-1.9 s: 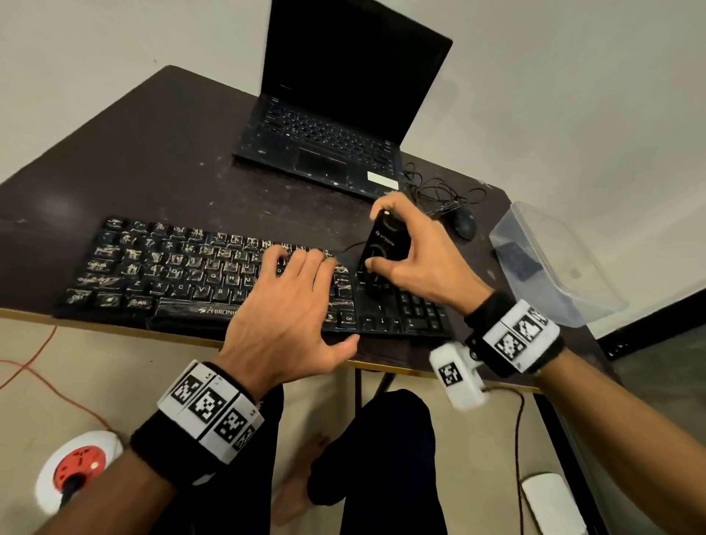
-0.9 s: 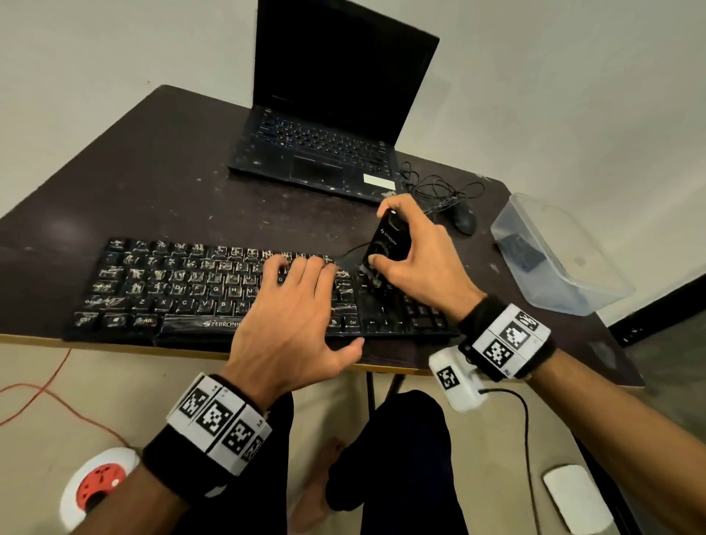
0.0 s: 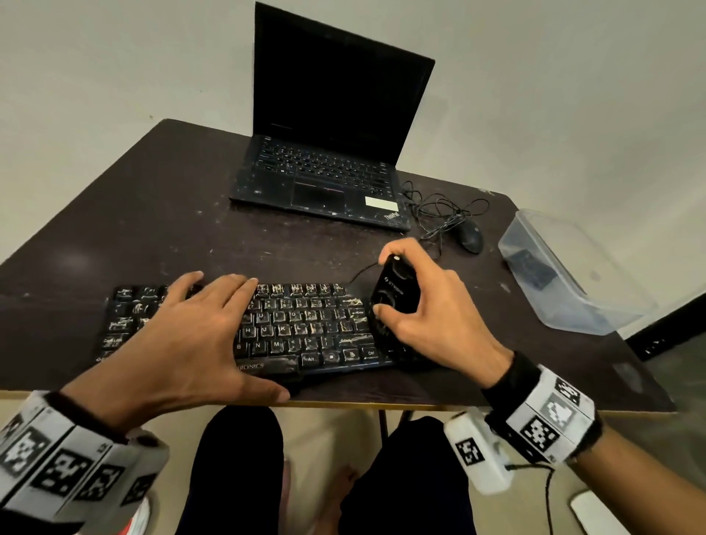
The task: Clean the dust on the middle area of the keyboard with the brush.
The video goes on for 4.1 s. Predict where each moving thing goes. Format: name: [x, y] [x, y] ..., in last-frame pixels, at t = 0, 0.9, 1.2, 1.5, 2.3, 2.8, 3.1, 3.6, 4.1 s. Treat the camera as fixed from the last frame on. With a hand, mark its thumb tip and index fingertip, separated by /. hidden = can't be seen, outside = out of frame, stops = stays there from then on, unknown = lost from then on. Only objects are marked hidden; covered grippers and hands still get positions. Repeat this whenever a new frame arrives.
black cleaning brush: [394, 293] [404, 300] [407, 293] [409, 286] [423, 312] [425, 330] [415, 320] [408, 321] [401, 325]
black external keyboard: [281, 328] [296, 330] stops
left hand: [290, 398]/[257, 275] [306, 395]/[275, 274] [306, 391]/[276, 272] [303, 399]/[274, 282] stops
right hand: [380, 307]/[384, 263] [388, 316]/[391, 272] [391, 309]/[397, 266] [392, 302]/[401, 260] [406, 331]/[417, 287] [402, 344]/[418, 300] [391, 339]/[405, 294] [388, 340]/[399, 294] [386, 340]/[396, 293]

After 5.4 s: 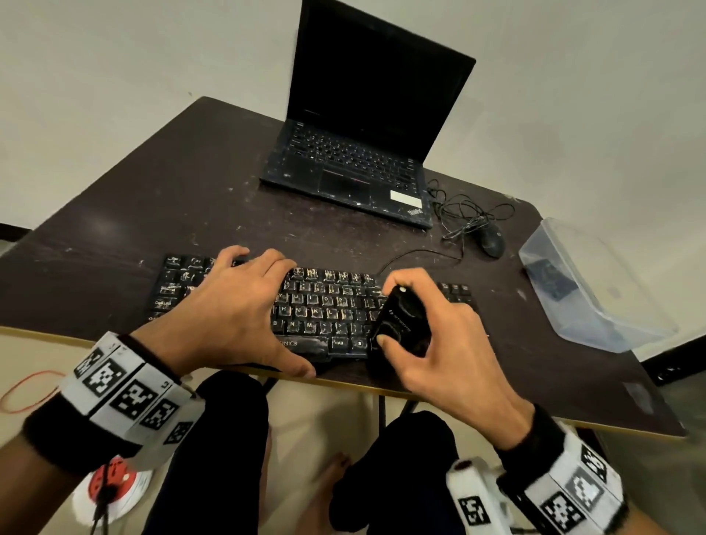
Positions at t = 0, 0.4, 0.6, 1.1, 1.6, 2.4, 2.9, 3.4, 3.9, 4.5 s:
black cleaning brush: [398, 322] [418, 298] [405, 308] [402, 315] [405, 318] [404, 312] [411, 311] [405, 301] [395, 297] [398, 286]
right hand: [384, 337]/[392, 291] [397, 315]/[412, 272] [385, 322]/[398, 277] [385, 330]/[394, 285] [388, 334]/[398, 287] [387, 326]/[397, 281] [398, 326]/[406, 283] [393, 317]/[396, 273] [385, 315]/[382, 273] [387, 304]/[385, 260]

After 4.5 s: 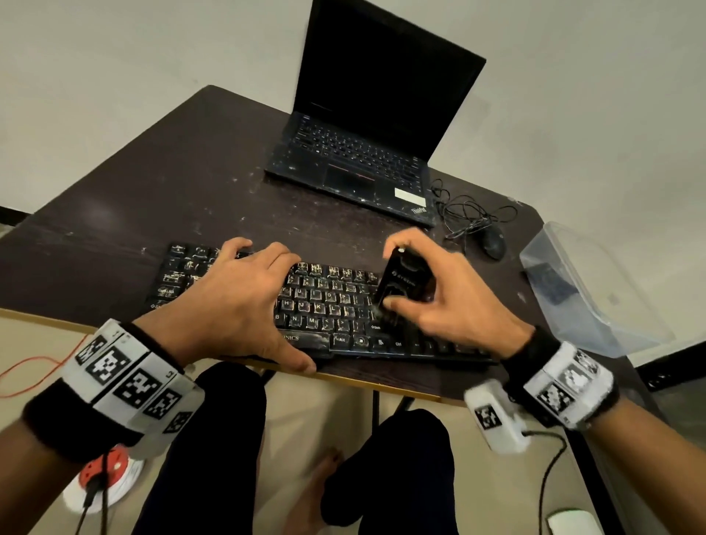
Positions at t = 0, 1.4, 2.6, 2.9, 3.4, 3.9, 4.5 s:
black cleaning brush: [402, 282] [393, 277] [388, 274] [389, 268] [396, 276] [399, 285] [404, 285]
right hand: [389, 300]/[389, 255] [378, 291]/[389, 257] [378, 293]/[379, 257] [378, 286]/[379, 251] [386, 293]/[388, 257] [386, 303]/[390, 265] [390, 307]/[391, 270]

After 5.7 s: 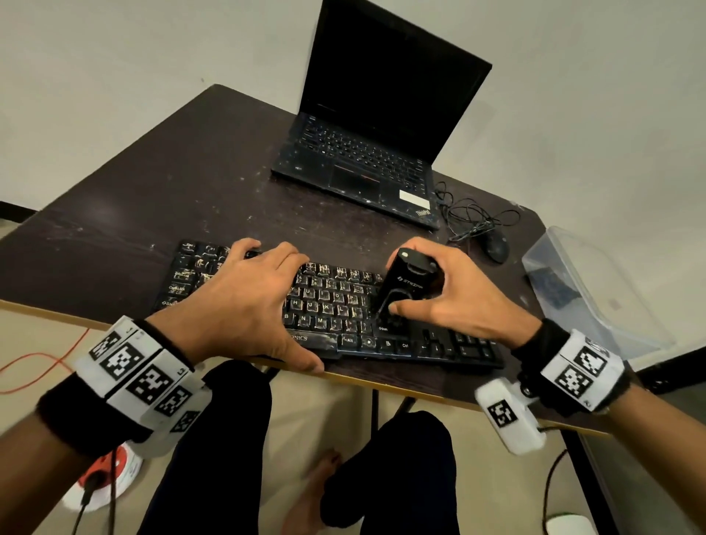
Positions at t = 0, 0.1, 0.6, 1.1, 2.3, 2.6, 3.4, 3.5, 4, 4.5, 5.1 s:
black cleaning brush: [406, 283] [415, 261] [406, 289] [404, 265] [414, 262] [413, 260] [400, 252] [394, 261] [403, 247] [399, 252] [389, 244]
right hand: [394, 307]/[395, 271] [402, 286]/[406, 251] [394, 312]/[393, 281] [397, 286]/[399, 259] [407, 285]/[407, 245] [406, 285]/[404, 243] [395, 272]/[391, 230] [390, 280]/[386, 239] [396, 269]/[396, 229] [392, 273]/[392, 232] [384, 265]/[382, 225]

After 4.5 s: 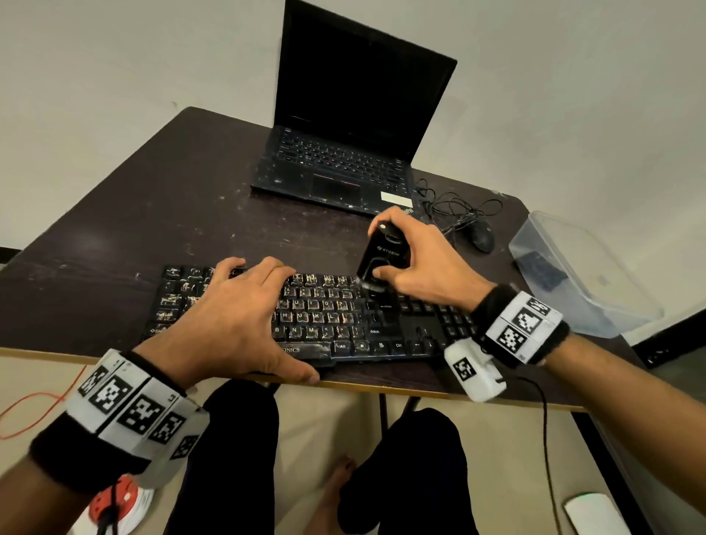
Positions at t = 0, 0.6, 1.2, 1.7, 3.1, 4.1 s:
black cleaning brush: [383, 255] [373, 248] [378, 265] [372, 266] [374, 275] [373, 257]
right hand: [379, 276]/[374, 236] [370, 269]/[363, 230] [374, 283]/[362, 245] [370, 284]/[359, 245] [364, 296]/[364, 249] [365, 273]/[366, 235]

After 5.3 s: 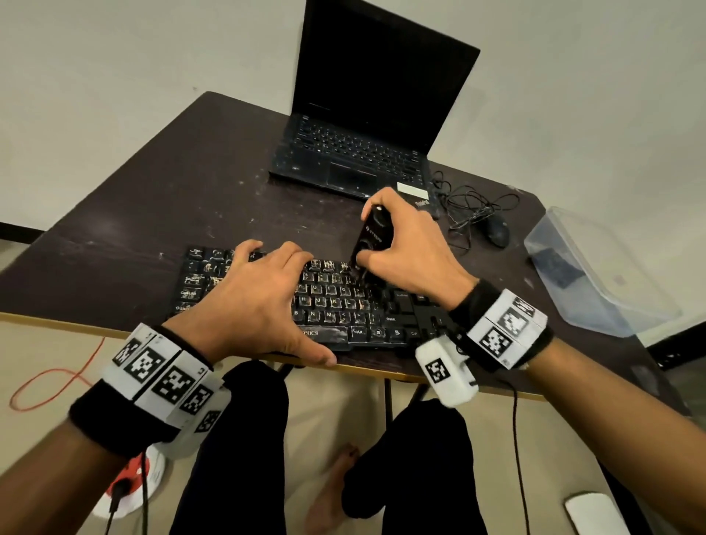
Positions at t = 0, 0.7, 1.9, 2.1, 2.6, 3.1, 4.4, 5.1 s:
black cleaning brush: [372, 239] [371, 234] [369, 235] [373, 235] [383, 251] [386, 260] [395, 273] [402, 264]
right hand: [363, 255]/[367, 218] [361, 251]/[363, 214] [362, 248]/[364, 212] [364, 250]/[368, 213] [370, 266]/[373, 229] [376, 275]/[376, 238] [384, 292]/[381, 254] [388, 280]/[397, 249]

